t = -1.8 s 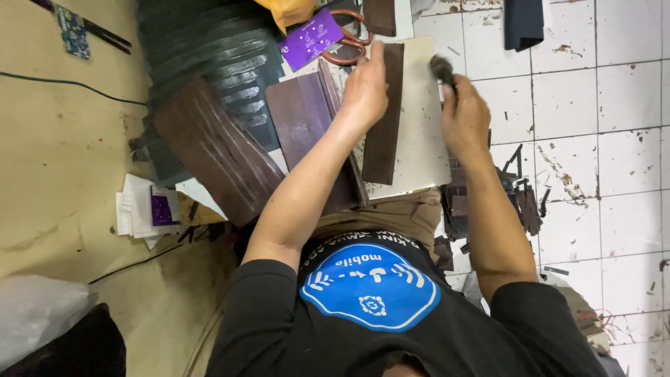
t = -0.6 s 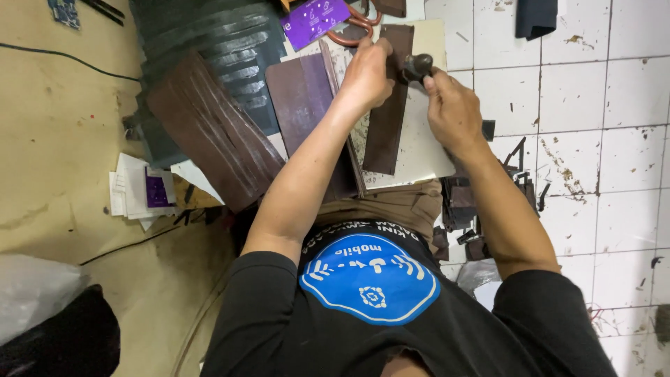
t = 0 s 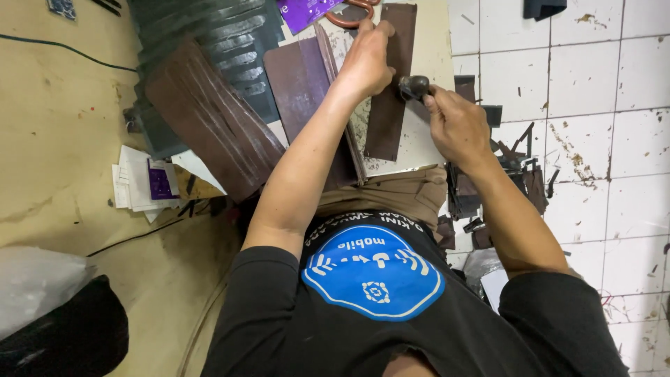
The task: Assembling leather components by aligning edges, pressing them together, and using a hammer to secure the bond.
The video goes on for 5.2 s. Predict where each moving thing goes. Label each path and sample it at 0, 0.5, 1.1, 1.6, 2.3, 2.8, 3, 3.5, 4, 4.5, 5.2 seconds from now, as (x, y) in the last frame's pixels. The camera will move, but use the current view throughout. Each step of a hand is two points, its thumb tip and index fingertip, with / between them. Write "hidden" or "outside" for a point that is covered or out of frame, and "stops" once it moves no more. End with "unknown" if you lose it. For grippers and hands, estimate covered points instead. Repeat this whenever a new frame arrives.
hammer with black handle: (421, 90) (413, 129) (415, 152) (437, 115) (424, 81) (428, 94) (430, 99) (430, 99) (430, 99) (426, 76) (430, 73)
brown leather strip: (393, 88) (388, 90) (388, 92) (386, 91) (393, 86) (418, 119) (438, 1) outside outside stops
purplish-brown hinged folding board: (309, 99) (309, 99) (309, 99) (309, 99) (309, 99) (309, 99) (309, 99) (309, 99) (309, 99) (309, 99) (263, 153)
left hand: (391, 72)/(391, 34) (389, 73)/(389, 36) (391, 70)/(392, 32) (386, 52)/(374, 3) (372, 66)/(375, 49) (344, 79)/(331, 55) (341, 112)/(322, 87) (341, 119)/(324, 92) (340, 120)/(319, 93) (341, 123)/(316, 97) (192, 112)/(150, 113)
right hand: (430, 101)/(427, 91) (422, 137)/(419, 126) (420, 159)/(415, 145) (441, 126)/(440, 110) (419, 99)/(421, 81) (414, 90)/(417, 69) outside outside outside (420, 95)/(430, 55) (354, 121)/(355, 90)

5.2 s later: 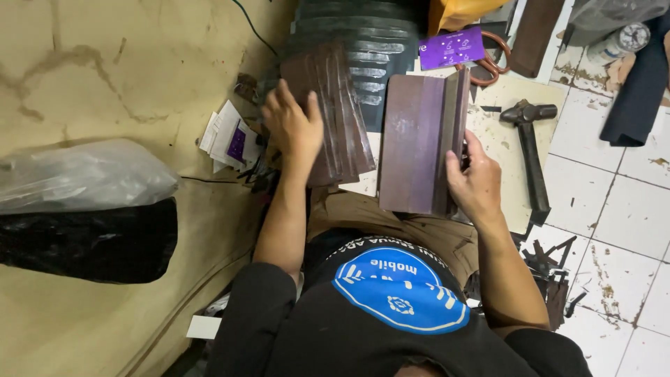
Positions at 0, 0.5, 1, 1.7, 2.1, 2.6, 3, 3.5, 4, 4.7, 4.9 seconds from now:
brown leather strip: (306, 110) (309, 118) (363, 122) (429, 143) (436, 143) stops
purplish-brown hinged folding board: (424, 145) (431, 144) (441, 141) (454, 140) (459, 134) (460, 135) (462, 135) (461, 133) (457, 130) stops
left hand: (314, 96)/(282, 82) (311, 94)/(281, 86) (357, 132)/(337, 109) (430, 113)/(432, 88) (435, 117)/(433, 89) (440, 115)/(442, 95) (443, 111)/(441, 116) (443, 132)/(443, 96) (451, 142)/(453, 95) (441, 178)/(443, 94) (443, 178)/(444, 96)
right hand: (449, 158)/(462, 133) (460, 159)/(474, 133) (466, 157)/(481, 132) (464, 165)/(483, 136) (441, 178)/(485, 141) (448, 182)/(485, 142) (449, 181)/(485, 144) (449, 181)/(485, 142) (445, 180)/(482, 142) (449, 191)/(480, 152) (458, 189)/(482, 159)

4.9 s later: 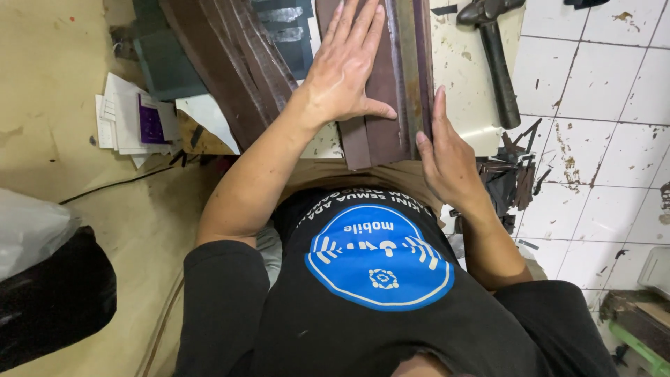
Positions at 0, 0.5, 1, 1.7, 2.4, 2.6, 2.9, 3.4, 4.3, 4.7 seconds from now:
brown leather strip: (384, 80) (385, 77) (385, 79) (380, 82) hidden hidden hidden (379, 76) (396, 75) (466, 97)
purplish-brown hinged folding board: (401, 73) (400, 71) (399, 74) (391, 75) (362, 59) (362, 55) (360, 69) (401, 77) (418, 91) (374, 66)
left hand: (401, 119)/(382, 8) (402, 131)/(385, 7) (396, 144)/(385, 10) (390, 140)/(381, 13) (458, 88)/(457, 21) (456, 89)/(459, 18) (414, 44)/outside (364, 48)/(352, 13) (384, 26)/(370, 33) (462, 87)/(460, 36)
right hand: (421, 134)/(443, 90) (408, 144)/(440, 92) (482, 87)/(423, 50) (450, 64)/(402, 19) (352, 84)/(374, 34) (350, 96)/(366, 46) (343, 93)/(353, 40) (419, 94)/(442, 45) (431, 91)/(449, 51) (478, 94)/(490, 70)

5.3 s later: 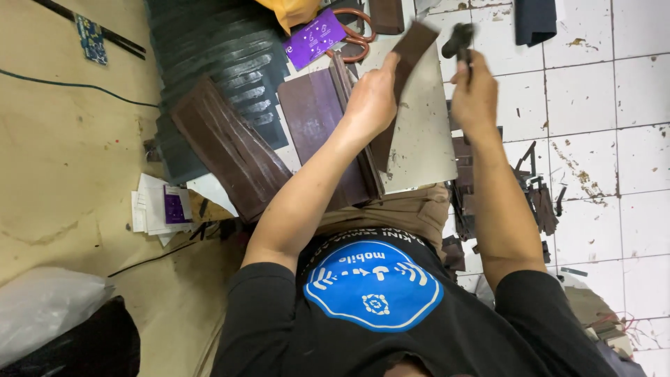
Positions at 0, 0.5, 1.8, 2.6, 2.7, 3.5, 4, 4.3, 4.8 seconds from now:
hammer with black handle: (464, 54) (444, 47) (417, 99) (404, 151) (398, 157) (398, 164) (412, 122) (415, 131) (415, 131)
brown leather strip: (398, 89) (391, 103) (388, 104) (384, 112) (382, 112) (381, 115) (377, 133) (388, 131) outside
left hand: (371, 94)/(394, 59) (365, 100)/(379, 98) (383, 119)/(387, 72) (383, 120)/(384, 75) (384, 120)/(386, 75) (382, 115)/(380, 73) (366, 106)/(362, 83) (371, 101)/(366, 78) (362, 126)/(357, 109)
right hand: (465, 63)/(462, 53) (444, 49)/(439, 46) (427, 110)/(426, 115) (415, 162)/(411, 146) (411, 168)/(406, 153) (412, 173)/(406, 158) (412, 132)/(416, 114) (423, 124)/(400, 123) outside

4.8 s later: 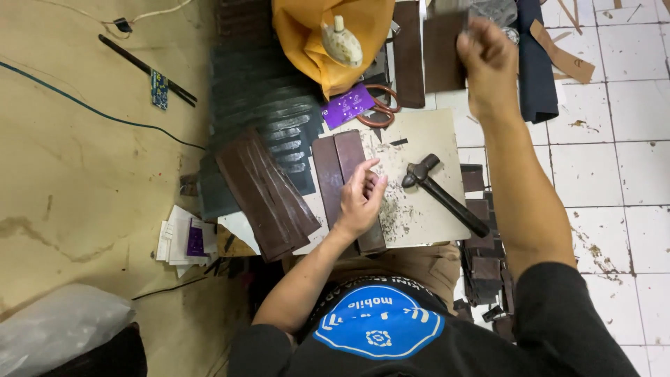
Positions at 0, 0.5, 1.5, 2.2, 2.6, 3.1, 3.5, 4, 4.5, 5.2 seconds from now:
hammer with black handle: (440, 194) (440, 194) (426, 161) (439, 171) stops
brown leather strip: (446, 52) (406, 56) (390, 108) stops
left hand: (384, 180)/(381, 165) (386, 184)/(380, 169) (372, 196)/(376, 219) (247, 182)/(229, 179) (315, 187)/(300, 170) (336, 181)/(322, 163) (336, 179)/(324, 160) (342, 183)/(328, 162) (341, 184)/(344, 168) (350, 189)/(341, 165)
right hand: (457, 39)/(458, 23) (419, 67)/(423, 59) (426, 167)/(435, 142) (369, 194)/(373, 175) (320, 221)/(318, 204) (337, 181)/(333, 200) (334, 185)/(332, 197) (335, 196)/(336, 200) (331, 197)/(326, 207) (344, 188)/(336, 202)

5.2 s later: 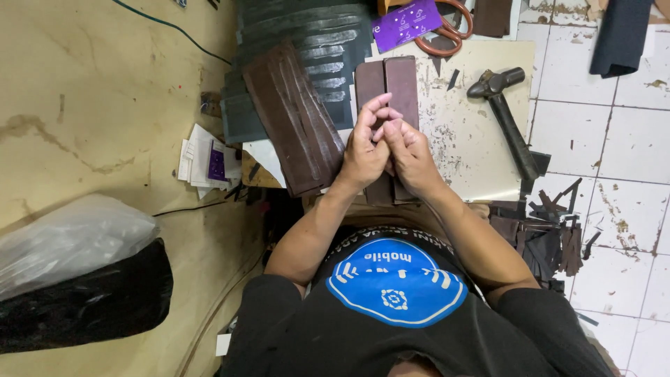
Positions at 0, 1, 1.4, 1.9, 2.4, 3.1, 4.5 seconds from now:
left hand: (397, 126)/(391, 95) (391, 124)/(381, 93) (395, 127)/(385, 94) (393, 125)/(384, 93) (395, 131)/(386, 95) (385, 125)/(386, 99) (395, 138)/(393, 109)
right hand: (388, 124)/(376, 140) (383, 133)/(376, 146) (391, 122)/(377, 140) (382, 143)/(375, 145) (388, 133)/(378, 151) (402, 119)/(386, 137) (386, 140)/(384, 145)

